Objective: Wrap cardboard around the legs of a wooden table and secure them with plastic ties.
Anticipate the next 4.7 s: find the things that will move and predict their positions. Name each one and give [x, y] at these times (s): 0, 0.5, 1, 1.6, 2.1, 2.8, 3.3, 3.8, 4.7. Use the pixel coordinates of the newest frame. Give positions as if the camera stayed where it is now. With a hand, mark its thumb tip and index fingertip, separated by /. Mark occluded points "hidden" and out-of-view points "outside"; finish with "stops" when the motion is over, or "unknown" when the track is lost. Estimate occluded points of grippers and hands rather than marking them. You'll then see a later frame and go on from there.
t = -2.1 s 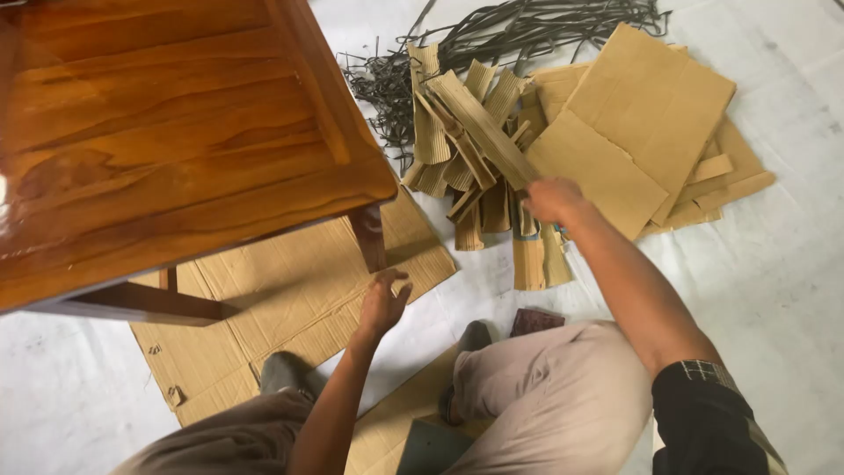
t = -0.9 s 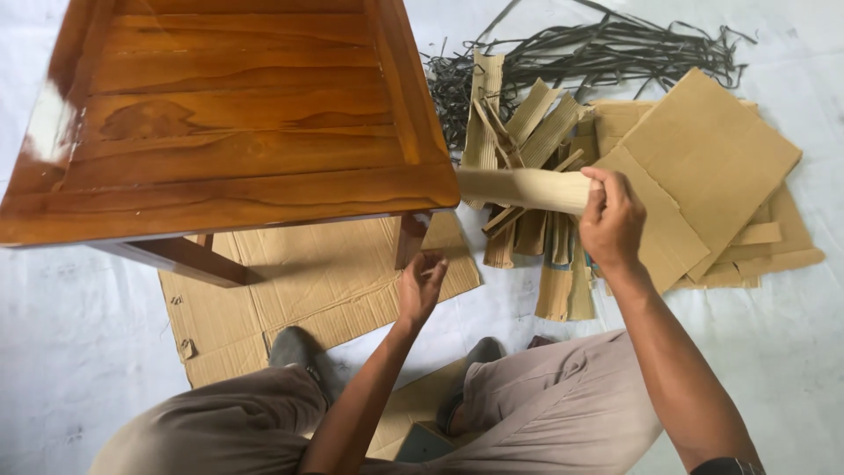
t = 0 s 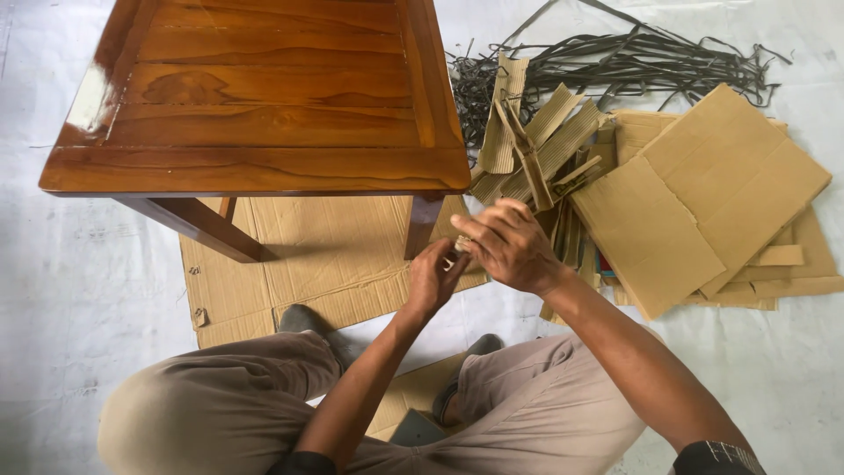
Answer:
corrugated cardboard strip: [464, 243] [430, 212] [421, 223] [370, 249] [328, 259] [352, 288] [344, 254] stops
small tangle of black plastic ties: hidden hidden hidden hidden hidden [446, 163] [446, 163] [451, 178] [436, 231]
left hand: [475, 255]/[465, 250] [431, 232]/[412, 229] [435, 238]/[407, 204] [391, 264]/[355, 229] [356, 263]/[325, 246] [382, 297]/[381, 299] [409, 241]/[384, 226] [398, 234]/[384, 225] [389, 273]/[384, 253]
right hand: [466, 241]/[457, 216] [432, 228]/[443, 190] [430, 225]/[450, 221] [364, 256]/[391, 259] [333, 266]/[352, 244] [446, 217]/[450, 208] [439, 165]/[458, 133] [453, 203]/[451, 185] [449, 247]/[432, 238]

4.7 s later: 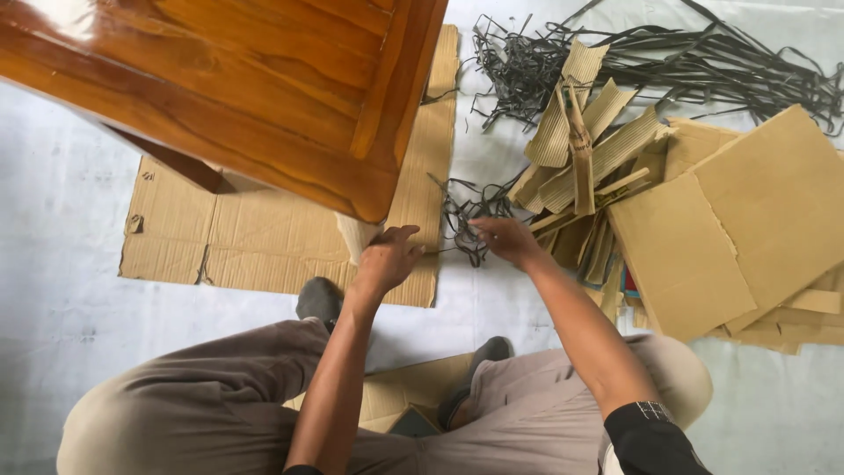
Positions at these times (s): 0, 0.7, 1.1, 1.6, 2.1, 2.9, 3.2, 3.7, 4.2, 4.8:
corrugated cardboard strip: [356, 235] [356, 235] [360, 221] [370, 219] [374, 220] [360, 215] [357, 224] [368, 205] [358, 212] [358, 212]
black plastic tie: hidden [474, 184] [482, 179] [437, 179] [425, 192] [404, 216] [349, 199] [380, 215] [393, 225] [398, 226]
left hand: [418, 252]/[416, 231] [383, 247]/[385, 241] [365, 233]/[337, 233] [402, 223]/[354, 190] [399, 235]/[361, 198] [389, 237]/[352, 179] [347, 211]/[344, 213] [378, 218]/[384, 230] [382, 216]/[376, 226] [385, 216]/[378, 229]
right hand: [484, 235]/[468, 223] [505, 192]/[509, 194] [507, 186]/[512, 190] [446, 196]/[442, 183] [371, 225]/[395, 201] [376, 224]/[394, 210] [381, 215]/[397, 208] [375, 208]/[415, 194] [393, 204]/[409, 204] [405, 197]/[421, 183]

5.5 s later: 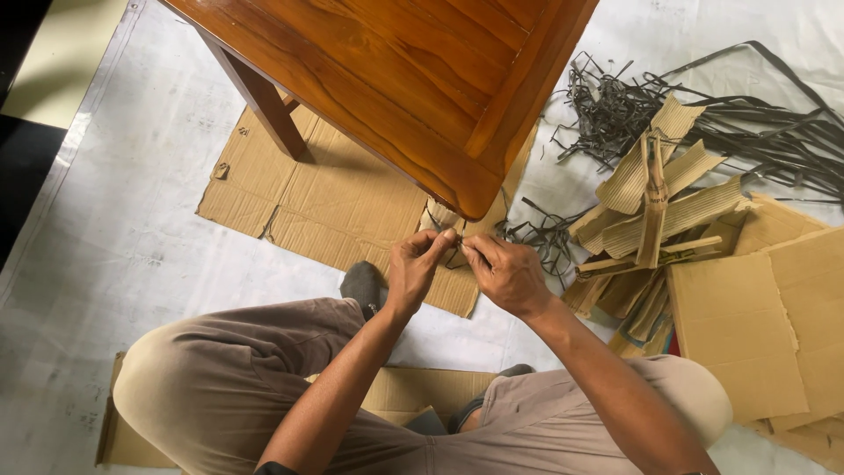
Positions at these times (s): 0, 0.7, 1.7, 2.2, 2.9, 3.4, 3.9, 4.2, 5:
black plastic tie: [455, 240] [462, 235] [444, 240] [443, 237] [438, 237] [442, 232] stops
left hand: [453, 233]/[454, 246] [465, 243]/[463, 243] [443, 256]/[450, 242] [433, 263]/[436, 254] [420, 232]/[436, 237] [437, 238]/[437, 237] [428, 239]/[434, 235] [441, 254]/[441, 238] [414, 235]/[415, 243]
right hand: [464, 247]/[464, 252] [470, 234]/[476, 242] [463, 254]/[451, 242] [456, 250]/[448, 233] [451, 244]/[444, 241] [449, 242]/[448, 240] [448, 243]/[441, 240] [449, 246]/[443, 245] [463, 227]/[465, 225]

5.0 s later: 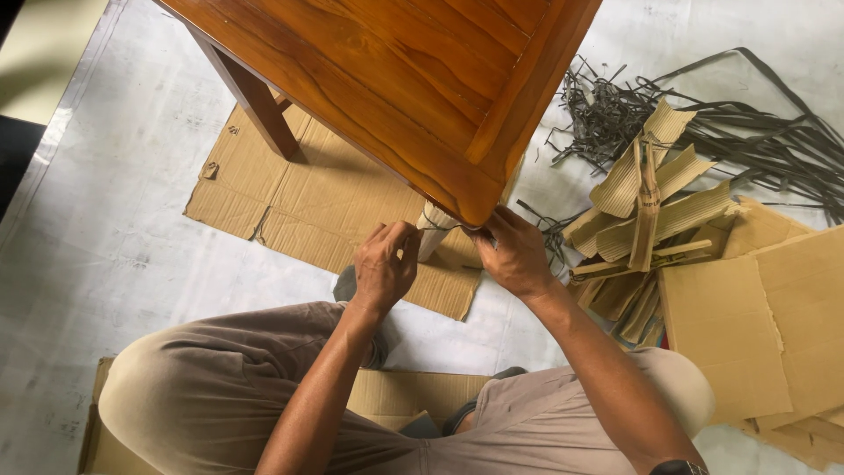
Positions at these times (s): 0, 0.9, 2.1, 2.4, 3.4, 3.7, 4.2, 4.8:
left hand: [416, 234]/[418, 242] [437, 240]/[430, 232] [433, 226]/[433, 228] [444, 241]/[446, 243] [449, 259]/[447, 249] [452, 256]/[449, 256] [442, 239]/[443, 238] [446, 241]/[444, 240]
right hand: [467, 226]/[469, 225] [466, 228]/[467, 235] [468, 237]/[469, 253] [467, 248]/[469, 250] [462, 250]/[449, 240] [465, 246]/[447, 239] [456, 244]/[451, 239] [456, 242]/[448, 238]

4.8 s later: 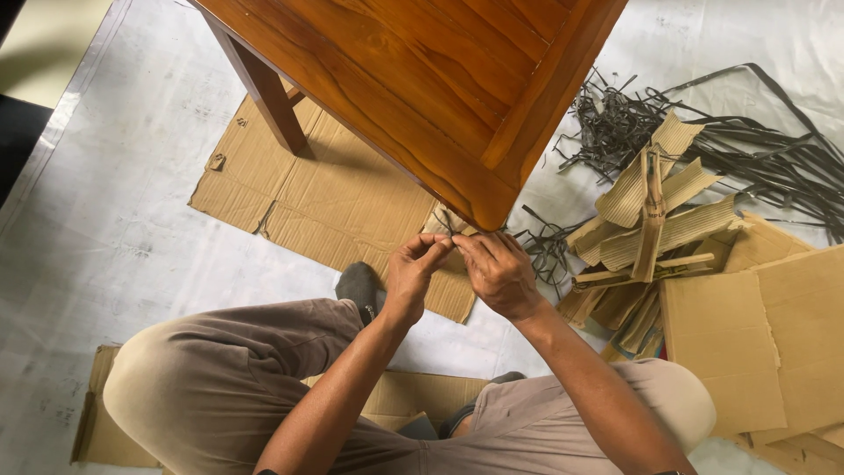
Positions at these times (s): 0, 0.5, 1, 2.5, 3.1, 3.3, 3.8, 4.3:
black plastic tie: [450, 231] [452, 233] [452, 234] [455, 234] [455, 233] [455, 234] [457, 235] [467, 228]
left hand: [452, 242]/[449, 240] [446, 247]/[444, 231] [451, 249]/[450, 240] [444, 244]/[445, 241] [452, 241]/[448, 241] [452, 239]/[449, 241] [449, 241]/[445, 243] [459, 264]/[453, 265]
right hand: [462, 243]/[454, 238] [458, 245]/[451, 241] [460, 247]/[454, 244] [478, 227]/[489, 233] [473, 233]/[477, 226] [476, 230]/[484, 233] [471, 225]/[485, 234] [525, 205]/[525, 205]

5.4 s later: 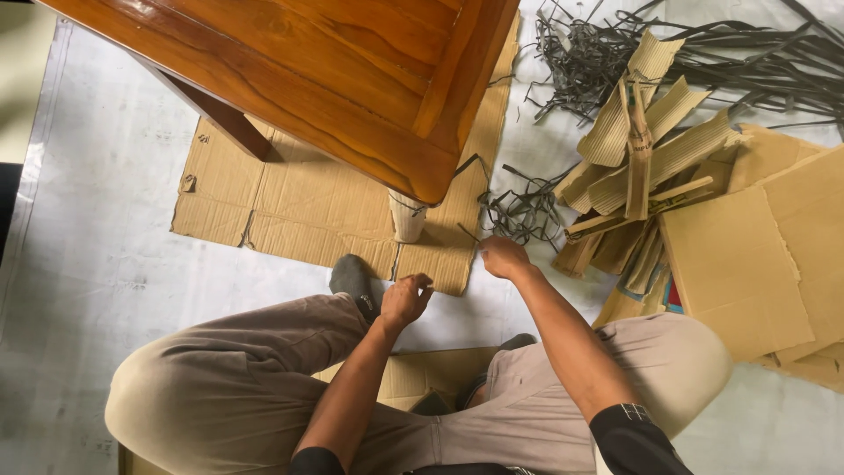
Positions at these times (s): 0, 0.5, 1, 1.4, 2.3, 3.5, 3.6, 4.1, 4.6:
corrugated cardboard strip: [407, 216] [407, 216] [407, 214] [419, 205] [422, 201] [409, 216] stops
black plastic tie: [471, 235] [436, 249] [456, 209] [448, 204] hidden [393, 225] [393, 235] [417, 245] [425, 247]
left hand: [428, 292]/[429, 284] [435, 245]/[437, 248] [422, 230]/[390, 225] [444, 216]/[409, 188] [430, 231]/[417, 181] [391, 234]/[396, 229] [395, 245]/[399, 238] [424, 257]/[423, 260] [434, 260]/[431, 263]
right hand: [484, 253]/[482, 251] [446, 257]/[441, 255] [479, 211]/[481, 215] [465, 192]/[460, 190] [418, 232]/[423, 189] [433, 231]/[443, 210] [443, 226]/[446, 214] [437, 242]/[436, 246] [430, 244]/[426, 239]

